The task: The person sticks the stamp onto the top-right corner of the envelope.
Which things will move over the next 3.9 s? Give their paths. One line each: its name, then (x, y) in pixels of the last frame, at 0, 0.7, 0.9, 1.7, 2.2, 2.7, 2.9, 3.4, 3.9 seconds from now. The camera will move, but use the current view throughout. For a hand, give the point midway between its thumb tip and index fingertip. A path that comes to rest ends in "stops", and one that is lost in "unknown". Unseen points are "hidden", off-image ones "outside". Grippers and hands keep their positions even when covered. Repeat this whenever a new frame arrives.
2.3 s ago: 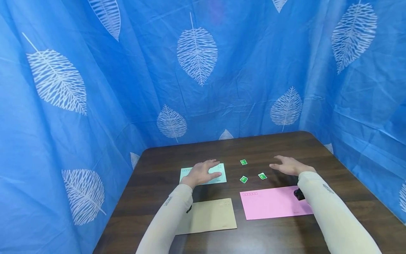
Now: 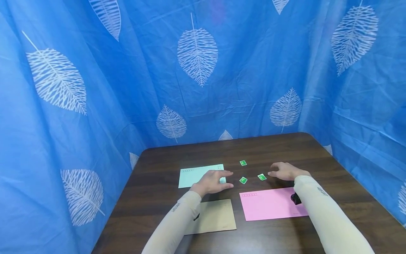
left hand: (234, 180) (238, 183) (239, 184) (244, 191) (247, 194) (249, 198) (250, 199) (251, 201) (253, 202)
right hand: (272, 171) (271, 174) (271, 174) (270, 175) (268, 175) (266, 176) stops

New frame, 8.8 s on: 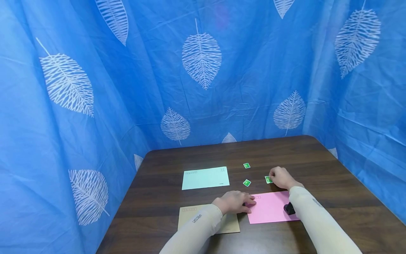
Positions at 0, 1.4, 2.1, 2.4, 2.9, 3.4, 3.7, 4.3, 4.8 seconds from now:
green postage stamp: (268, 179) (271, 180) (273, 180) (274, 181) (275, 182) (278, 184) (279, 185) (282, 186) (282, 188)
right hand: (273, 180) (275, 179) (277, 180) (278, 180) (279, 182) (283, 184) (284, 184) (286, 186) (287, 187)

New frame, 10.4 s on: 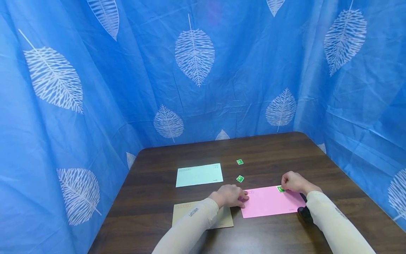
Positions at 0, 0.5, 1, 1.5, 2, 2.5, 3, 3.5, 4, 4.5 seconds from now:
right hand: (285, 189) (284, 189) (284, 189) (283, 188) (282, 191) (281, 198) stops

